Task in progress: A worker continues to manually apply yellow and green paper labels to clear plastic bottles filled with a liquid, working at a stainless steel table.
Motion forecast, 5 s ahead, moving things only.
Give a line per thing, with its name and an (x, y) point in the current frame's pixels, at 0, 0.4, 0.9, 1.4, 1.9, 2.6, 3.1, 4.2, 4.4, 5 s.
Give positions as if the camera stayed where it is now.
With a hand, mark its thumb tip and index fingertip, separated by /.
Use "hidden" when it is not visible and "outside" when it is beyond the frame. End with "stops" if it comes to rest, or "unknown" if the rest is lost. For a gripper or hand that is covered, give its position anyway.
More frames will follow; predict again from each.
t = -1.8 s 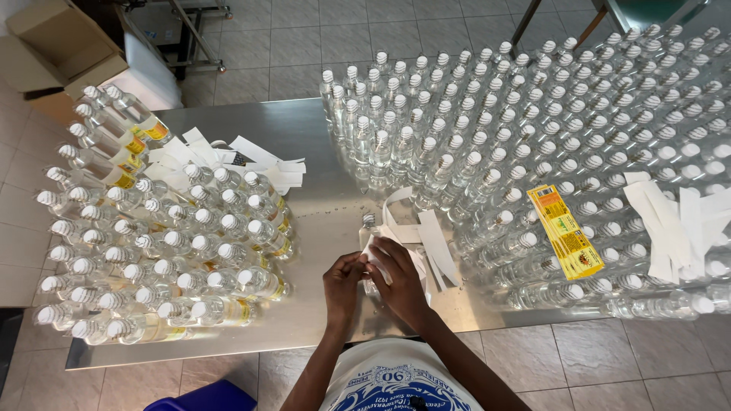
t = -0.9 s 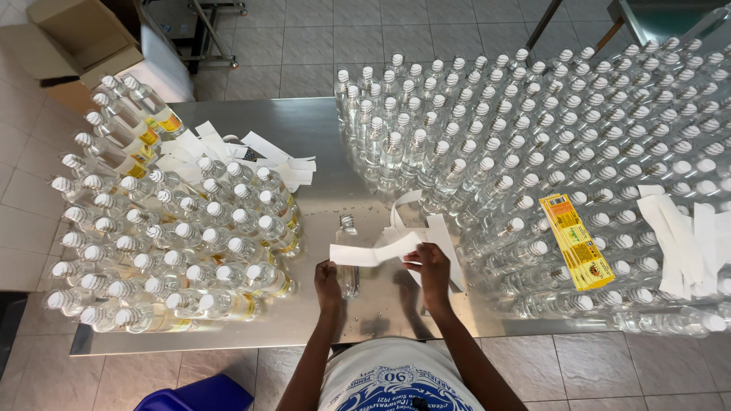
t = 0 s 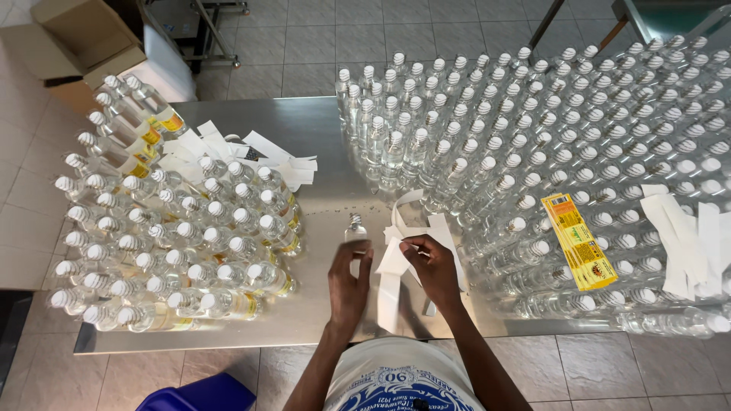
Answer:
yellow and green label: (394, 257) (397, 256) (423, 249) (437, 261) (539, 264) (414, 279) (368, 265) (352, 272) stops
white backing paper strip: (388, 297) (386, 286) (383, 274) (416, 261) (418, 252) stops
left hand: (374, 257)/(373, 246) (393, 262)/(396, 253) (351, 258)/(359, 255) (429, 304)/(408, 243) (418, 269)/(408, 252) (362, 255)/(405, 263) (349, 265)/(351, 268) (348, 277)/(339, 282) stops
right hand: (404, 252)/(402, 247) (402, 263)/(400, 257) (451, 251)/(449, 244) (456, 259)/(451, 256) (581, 273)/(578, 268) (440, 323)/(433, 317) (445, 288)/(435, 259) (358, 275)/(362, 280) stops

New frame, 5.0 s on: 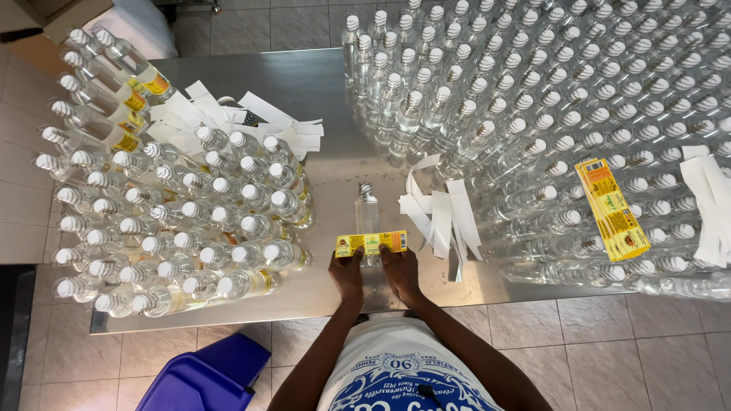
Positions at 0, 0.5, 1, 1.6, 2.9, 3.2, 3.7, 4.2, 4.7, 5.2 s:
clear plastic bottle with white cap: (367, 224) (367, 224) (371, 226) (376, 207) (369, 245) (330, 249) (298, 273) stops
yellow and green label: (371, 243) (369, 240) (362, 234) (371, 225) (371, 277) stops
yellow and green label: (612, 210) (612, 210) (612, 210) (612, 210) (612, 210) (612, 210) (612, 210) (612, 210) (615, 202) (461, 230)
left hand: (367, 249)/(357, 254) (366, 247)/(338, 245) (367, 241)/(340, 239) (366, 234)/(351, 221) (387, 266)/(363, 237) (347, 272)/(322, 250) (338, 265)/(313, 243) (349, 252)/(331, 239) (413, 248)/(408, 235) (450, 235)/(453, 232)
right hand: (379, 248)/(381, 254) (379, 249)/(398, 240) (383, 248)/(391, 237) (393, 243)/(392, 224) (362, 276)/(372, 233) (325, 261)/(333, 227) (327, 259)/(310, 238) (580, 218)/(583, 204) (627, 215)/(632, 210) (479, 244)/(478, 236)

